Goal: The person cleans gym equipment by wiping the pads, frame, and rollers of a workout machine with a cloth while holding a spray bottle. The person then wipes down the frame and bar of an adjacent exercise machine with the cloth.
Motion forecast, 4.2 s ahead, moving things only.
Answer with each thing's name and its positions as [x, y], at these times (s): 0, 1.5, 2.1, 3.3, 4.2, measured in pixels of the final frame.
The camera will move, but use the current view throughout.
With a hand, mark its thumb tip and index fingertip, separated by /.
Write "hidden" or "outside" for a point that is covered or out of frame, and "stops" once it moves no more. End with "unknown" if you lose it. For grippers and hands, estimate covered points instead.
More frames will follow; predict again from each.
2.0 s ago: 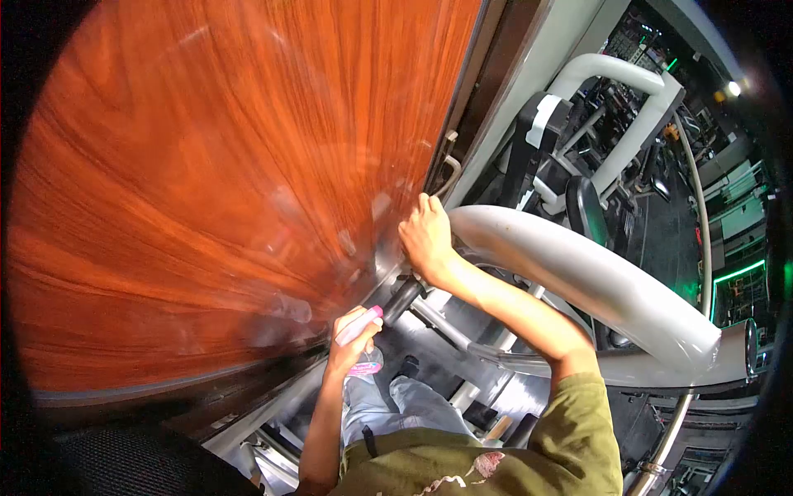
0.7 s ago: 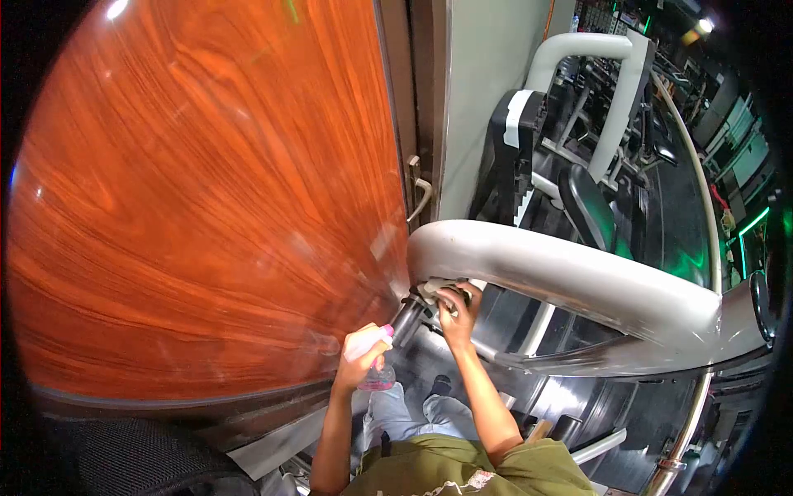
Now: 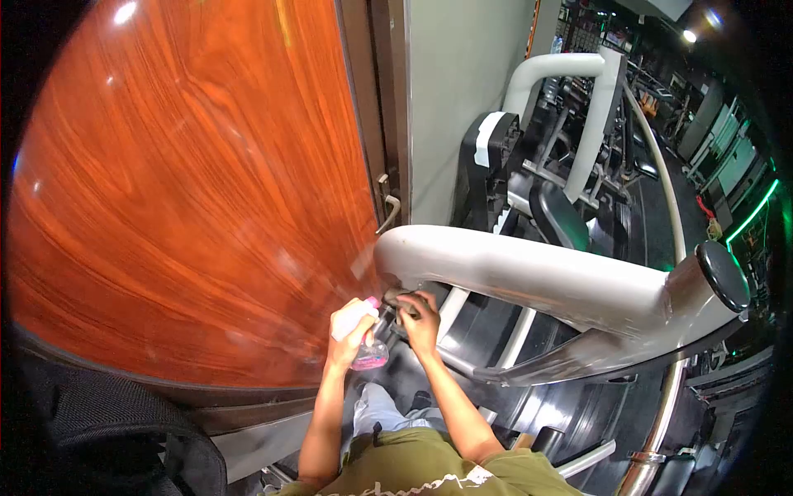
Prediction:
clear spray bottle with pink nozzle: [363, 339] [325, 311] [327, 301] [350, 265] [386, 268]
beige cleaning cloth: [401, 301] hidden [446, 269] [393, 248] [438, 300]
left hand: [373, 313]/[376, 317] [339, 296]/[339, 301] [340, 283]/[342, 289] [363, 241]/[374, 234] [401, 240]/[418, 240]
right hand: [401, 307]/[402, 294] [377, 268]/[365, 254] [417, 218]/[417, 204] [392, 268]/[385, 248] [444, 302]/[440, 294]

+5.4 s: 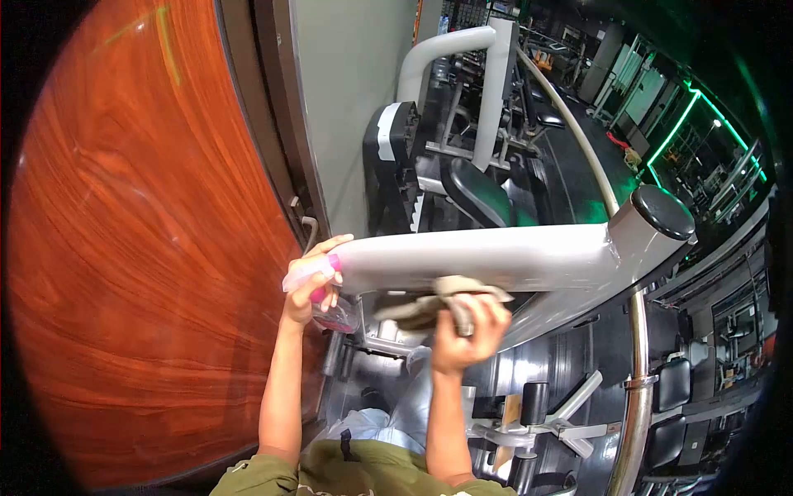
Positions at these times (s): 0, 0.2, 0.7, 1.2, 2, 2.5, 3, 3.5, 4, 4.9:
clear spray bottle with pink nozzle: [323, 295] [323, 293] [318, 287] [320, 289] [322, 289] [321, 292] [330, 294] [367, 303] stops
beige cleaning cloth: [444, 304] [464, 293] [446, 276] [402, 271] [505, 267] [503, 291] [499, 294] [481, 305] [453, 309] [550, 300]
left hand: [324, 269]/[344, 257] [326, 269]/[342, 269] [330, 269]/[341, 273] [329, 269]/[341, 276] [329, 270]/[340, 276] [329, 270]/[338, 279] [342, 271]/[349, 277] [385, 292]/[390, 297] stops
right hand: [445, 303]/[459, 295] [434, 291]/[441, 271] [451, 263]/[450, 226] [411, 253]/[415, 228] [510, 266]/[521, 235] [530, 283]/[544, 259] [515, 289]/[527, 273] [507, 300]/[525, 295] [468, 304]/[492, 304] [539, 298]/[562, 300]

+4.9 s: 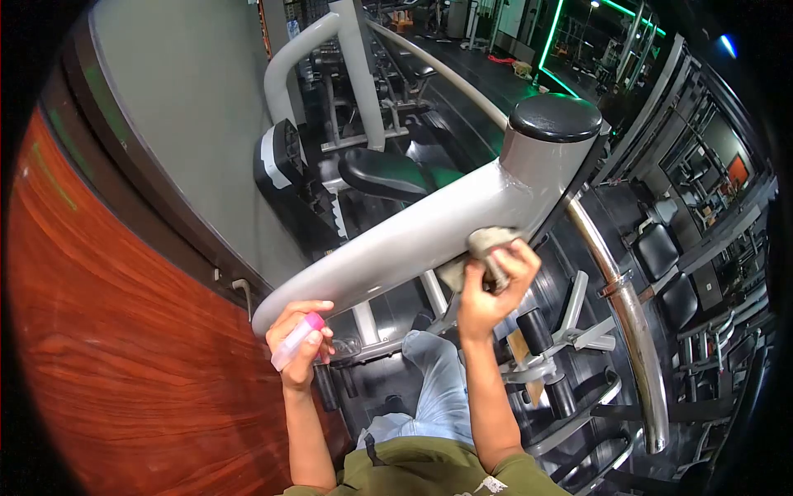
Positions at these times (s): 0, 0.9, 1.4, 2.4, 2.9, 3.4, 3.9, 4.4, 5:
clear spray bottle with pink nozzle: [305, 343] [326, 345] [378, 336] [423, 301] [481, 223] [479, 211] [464, 239] [454, 243] [457, 245]
beige cleaning cloth: [481, 255] [465, 246] [496, 243] [558, 208] [574, 223] [605, 192] [581, 186] [572, 182] [558, 204]
left hand: [313, 330]/[326, 326] [342, 329]/[350, 322] [390, 317]/[399, 309] [440, 273]/[435, 283] [520, 147]/[510, 171] [526, 124]/[517, 157] [496, 164]/[494, 195] [480, 173]/[481, 201] [485, 178]/[483, 206]
right hand: [470, 257]/[492, 251] [477, 223]/[477, 195] [511, 231]/[523, 219] [570, 184]/[585, 155] [592, 202]/[603, 175] [625, 141]/[618, 111] [606, 112]/[588, 95] [591, 157]/[592, 118] [569, 183]/[587, 153]

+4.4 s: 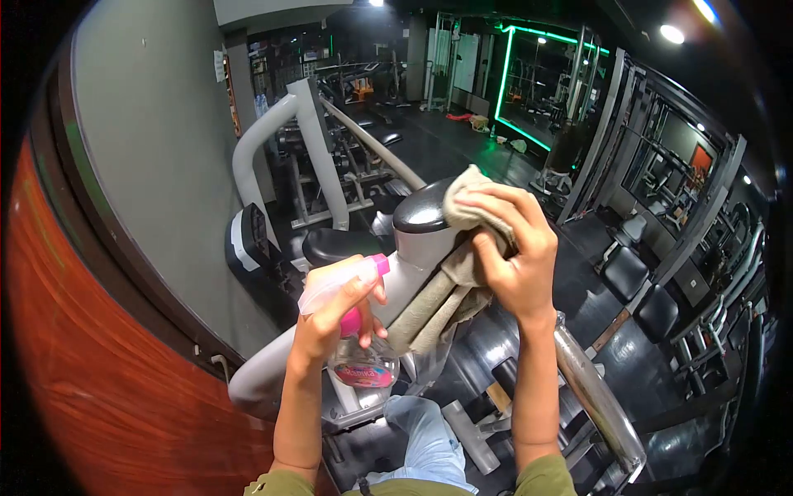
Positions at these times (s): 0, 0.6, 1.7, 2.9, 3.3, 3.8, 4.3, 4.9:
clear spray bottle with pink nozzle: [354, 325] [358, 327] [356, 327] [363, 330] [367, 329] [368, 327] [365, 324] [364, 341]
beige cleaning cloth: [458, 258] [461, 275] [458, 288] [459, 285] [454, 309] [457, 305] [460, 293] [442, 317]
left hand: [366, 270]/[380, 288] [370, 273]/[381, 292] [367, 273]/[380, 287] [360, 290]/[377, 299] [372, 295]/[382, 302] [370, 294]/[381, 299] [358, 293]/[375, 295] [368, 324]/[378, 325]
right hand: [479, 229]/[470, 196] [474, 252]/[481, 223] [471, 254]/[481, 231] [460, 259]/[474, 236] [465, 287]/[474, 266] [470, 281]/[481, 259] [462, 279]/[471, 260] [435, 313]/[440, 300]

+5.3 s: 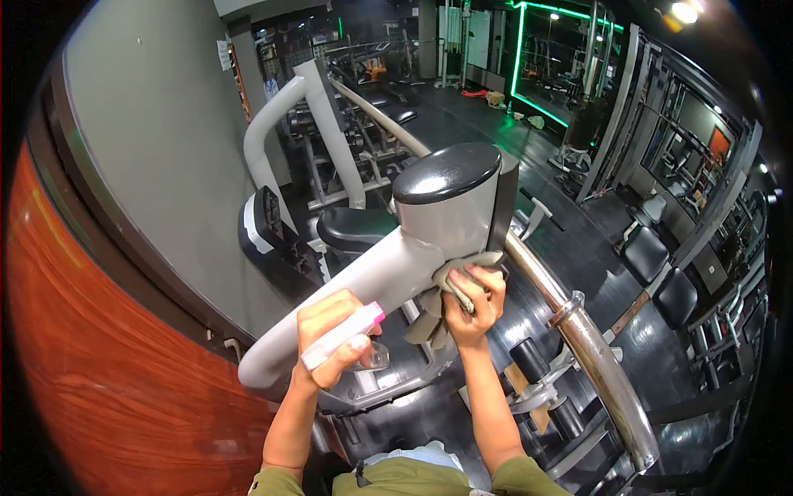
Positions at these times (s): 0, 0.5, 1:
clear spray bottle with pink nozzle: [351, 343] [369, 346] [392, 340]
beige cleaning cloth: [446, 293] [451, 292] [469, 276]
left hand: [363, 338]/[371, 326] [386, 336]/[390, 327] [408, 328]/[410, 323]
right hand: [446, 284]/[451, 272] [451, 277]/[455, 262] [467, 266]/[478, 249]

